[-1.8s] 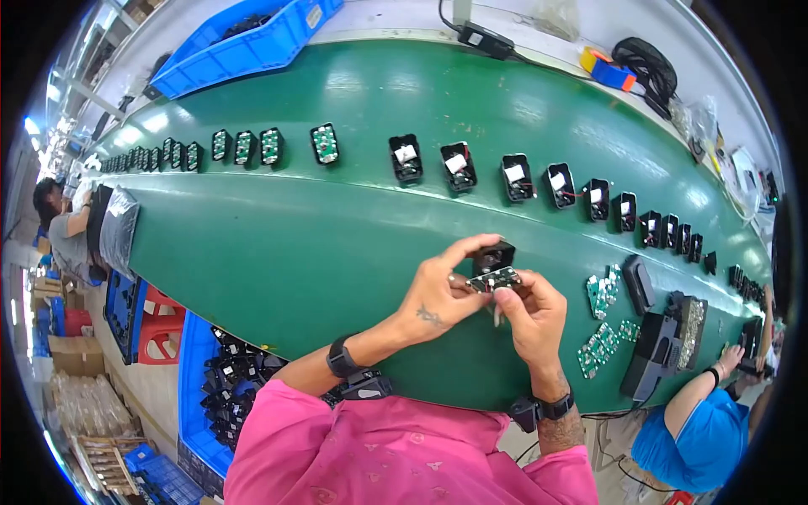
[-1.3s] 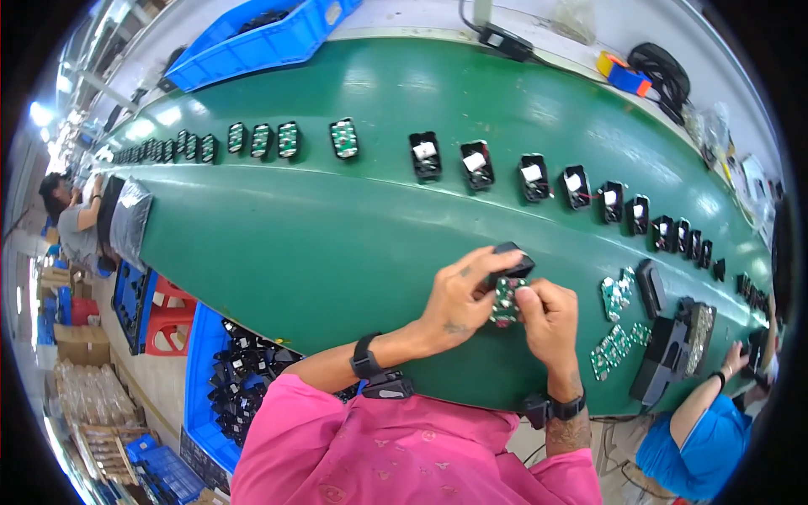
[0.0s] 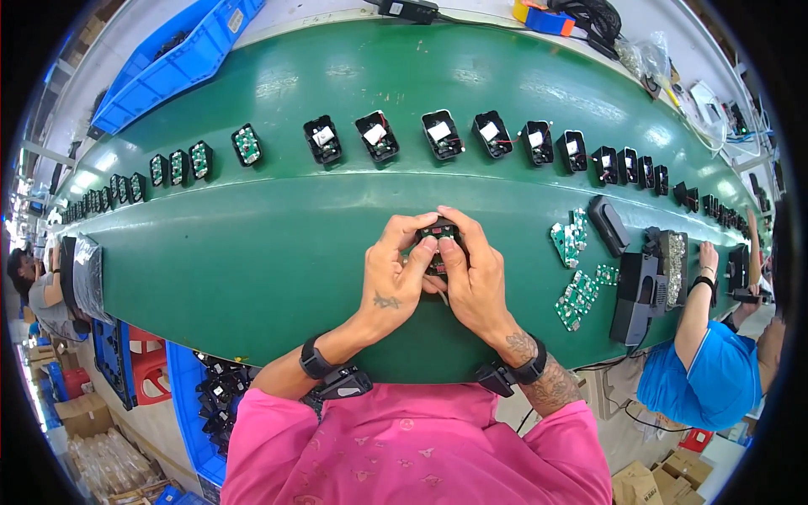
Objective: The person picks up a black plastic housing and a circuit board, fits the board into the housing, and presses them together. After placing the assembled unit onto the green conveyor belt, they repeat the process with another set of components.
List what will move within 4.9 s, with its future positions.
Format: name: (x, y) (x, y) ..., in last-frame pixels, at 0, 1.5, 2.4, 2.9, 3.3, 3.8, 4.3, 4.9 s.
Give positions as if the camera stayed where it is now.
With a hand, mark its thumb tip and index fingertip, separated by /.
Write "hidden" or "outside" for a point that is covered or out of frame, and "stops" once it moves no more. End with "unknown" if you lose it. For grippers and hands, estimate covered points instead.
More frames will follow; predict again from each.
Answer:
black plastic housing: (438, 245) (279, 147) (286, 139) stops
green circuit board: (437, 246) (280, 144) (285, 138) stops
black plastic housing: (323, 140) (323, 140) (340, 150) (443, 201) (453, 214) (464, 213) (479, 223) (485, 236)
green circuit board: (564, 245) hidden (573, 211) (521, 227) (508, 234) (481, 240) (477, 244) (477, 246)
left hand: (431, 240)/(432, 217) (275, 142)/(275, 127) (348, 172)/(328, 128) (425, 212)/(437, 196) (450, 228)/(457, 227) (451, 248)/(462, 241) (473, 263)/(465, 195) (479, 256)/(478, 208)
right hand: (445, 240)/(445, 210) (569, 216)/(583, 209) (561, 216)/(577, 190) (510, 235)/(525, 215) (519, 225)/(516, 213) (497, 241)/(496, 234) (487, 241)/(491, 237) (480, 258)/(479, 248)

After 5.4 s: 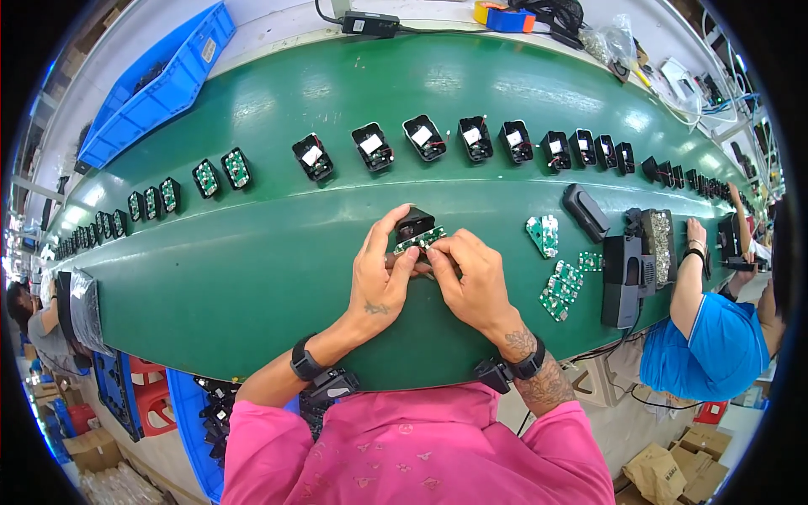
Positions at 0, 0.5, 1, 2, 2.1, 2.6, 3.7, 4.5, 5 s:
black plastic housing: (414, 227) (426, 230) (423, 222) (437, 230) (437, 228) (442, 239) (398, 219) (276, 161) (276, 161)
green circuit board: (419, 241) (426, 250) (427, 234) (441, 250) (441, 247) (443, 243) (400, 218) (275, 160) (275, 160)
black plastic housing: (313, 158) (313, 158) (313, 158) (313, 158) (313, 158) (313, 158) (313, 158) (309, 156) (456, 246)
green circuit board: (540, 235) (540, 235) (540, 235) (540, 235) (540, 235) (540, 235) (540, 235) (564, 231) (538, 237)
left hand: (413, 251)/(405, 207) (417, 254)/(425, 212) (424, 245)/(416, 204) (423, 249)/(431, 210) (422, 246)/(430, 207) (435, 240)/(433, 209) (379, 211)/(378, 191) (322, 174)/(289, 131) (456, 279)/(462, 220)
right hand: (436, 250)/(438, 249) (438, 257)/(442, 255) (444, 244)/(447, 239) (447, 251)/(453, 264) (448, 249)/(454, 262) (452, 244)/(457, 254) (449, 246)/(457, 221) (556, 224)/(574, 219) (528, 226)/(523, 212)

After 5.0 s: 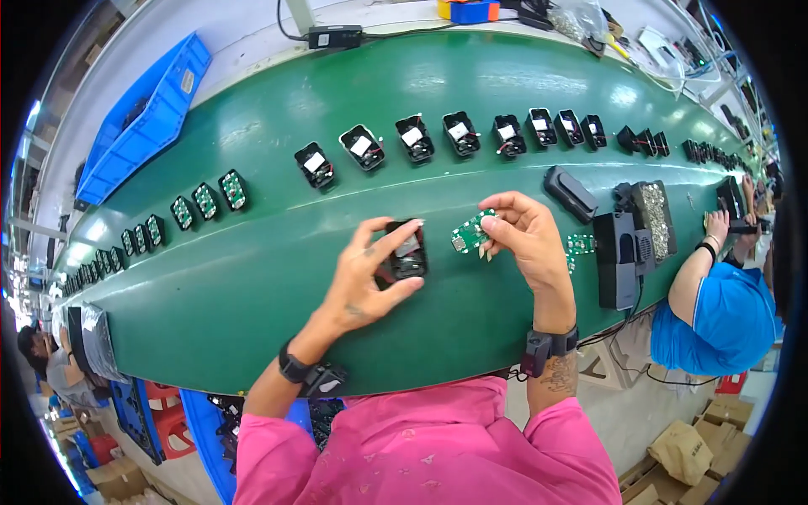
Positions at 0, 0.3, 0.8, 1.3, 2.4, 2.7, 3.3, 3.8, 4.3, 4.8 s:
black plastic housing: (405, 250) (409, 253) (416, 249) (417, 247) (422, 249) (419, 241) (414, 228) (426, 234) (433, 230) (429, 226)
green circuit board: (473, 231) (443, 268) (426, 278) (437, 255) (418, 255) (412, 255) (418, 246) (425, 255) (439, 246) (428, 244)
left hand: (414, 283)/(411, 223) (417, 288)/(415, 230) (419, 286)/(426, 239) (414, 270)/(426, 258) (422, 265)/(414, 216) (425, 262)/(417, 216) (413, 251)/(403, 210) (418, 256)/(420, 218) (426, 252)/(437, 219) (431, 252)/(423, 203)
right hand: (486, 219)/(480, 204) (453, 253)/(439, 223) (435, 268)/(428, 256) (453, 246)/(446, 230) (432, 260)/(429, 242) (428, 260)/(427, 251) (429, 258)/(432, 256) (437, 261)/(440, 258) (441, 255)/(440, 250) (451, 236)/(454, 228)

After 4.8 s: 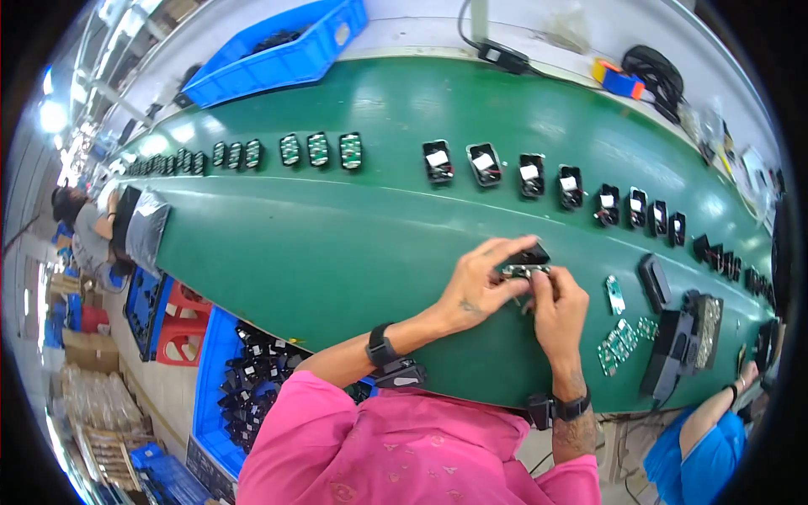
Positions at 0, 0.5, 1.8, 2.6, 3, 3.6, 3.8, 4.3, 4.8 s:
black plastic housing: (528, 256) (516, 269) (510, 246) (501, 257) (446, 236) (421, 236) (430, 244) stops
green circuit board: (525, 270) (531, 274) (511, 251) (502, 254) (448, 235) (422, 235) (430, 244) stops
left hand: (518, 281)/(529, 234) (519, 285)/(539, 239) (471, 262)/(486, 226) (459, 232)/(467, 215) (436, 239)/(444, 217) (424, 237)/(430, 219) (432, 241)/(439, 230) (436, 245)/(441, 228) (433, 255)/(437, 230)
right hand: (538, 275)/(543, 268) (557, 263)/(553, 276) (488, 267)/(494, 276) (472, 252)/(479, 225) (447, 251)/(455, 216) (441, 246)/(447, 215) (448, 249)/(455, 224) (449, 249)/(454, 224) (447, 252)/(448, 222)

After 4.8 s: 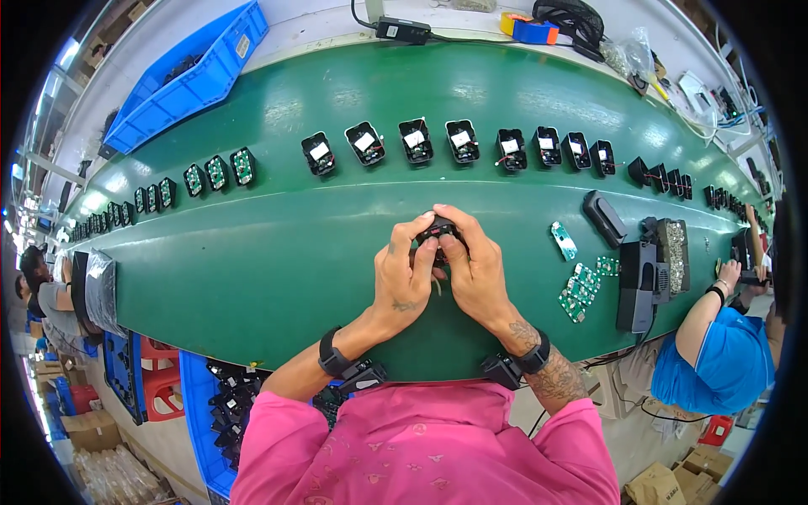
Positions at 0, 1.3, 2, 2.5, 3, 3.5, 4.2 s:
black plastic housing: (438, 236) (408, 224) (296, 186) (263, 156) stops
green circuit board: (438, 241) (403, 222) (296, 183) (264, 154) (259, 161) stops
black plastic housing: (318, 154) (318, 154) (318, 154) (318, 154) (328, 183) (407, 238) (417, 249)
green circuit board: (563, 241) (563, 241) (563, 241) (563, 241) (557, 229) (430, 283) (447, 266)
left hand: (430, 243)/(428, 218) (390, 219)/(407, 231) (291, 182)/(287, 168) (273, 154)/(257, 137) (354, 195)/(341, 157) (429, 260)/(440, 252) (434, 280)/(435, 219)
right hand: (443, 237)/(439, 209) (432, 259)/(431, 212) (443, 257)/(446, 209) (577, 232)/(581, 219) (562, 237)/(564, 235) (452, 274)/(448, 268) (463, 254)/(461, 252)

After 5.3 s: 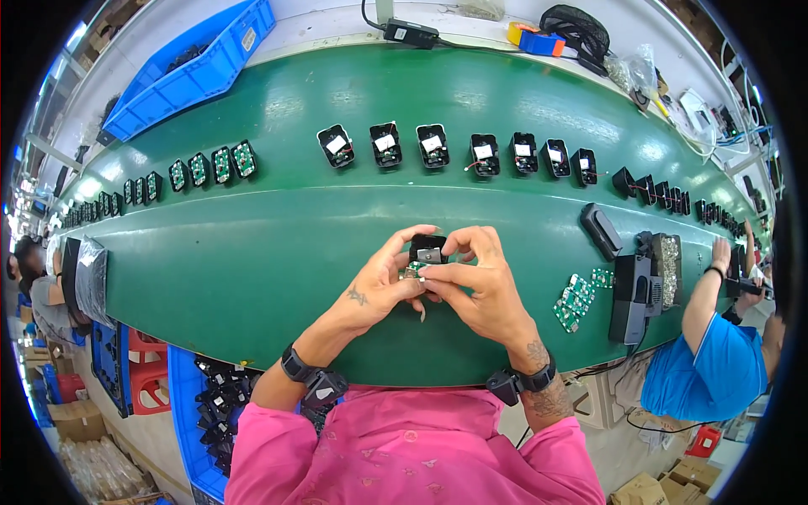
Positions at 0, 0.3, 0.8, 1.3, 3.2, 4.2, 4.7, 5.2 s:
black plastic housing: (428, 252) (435, 261) (415, 247) (412, 245) (428, 253) (439, 246) (433, 251) (401, 220)
green circuit board: (418, 271) (422, 278) (423, 264) (423, 263) (446, 259) (441, 262) (433, 252) (402, 219)
left hand: (428, 284)/(431, 230) (432, 289)/(436, 237) (419, 279)/(410, 230) (419, 277)/(411, 229) (439, 284)/(429, 219) (422, 267)/(431, 214) (426, 245)/(427, 222) (384, 217)/(381, 196)
right hand: (437, 279)/(429, 268) (439, 271)/(437, 268) (446, 268)/(444, 270) (441, 274)/(442, 278) (458, 264)/(457, 260) (450, 255)/(463, 271) (440, 244)/(440, 220) (428, 247)/(439, 211)

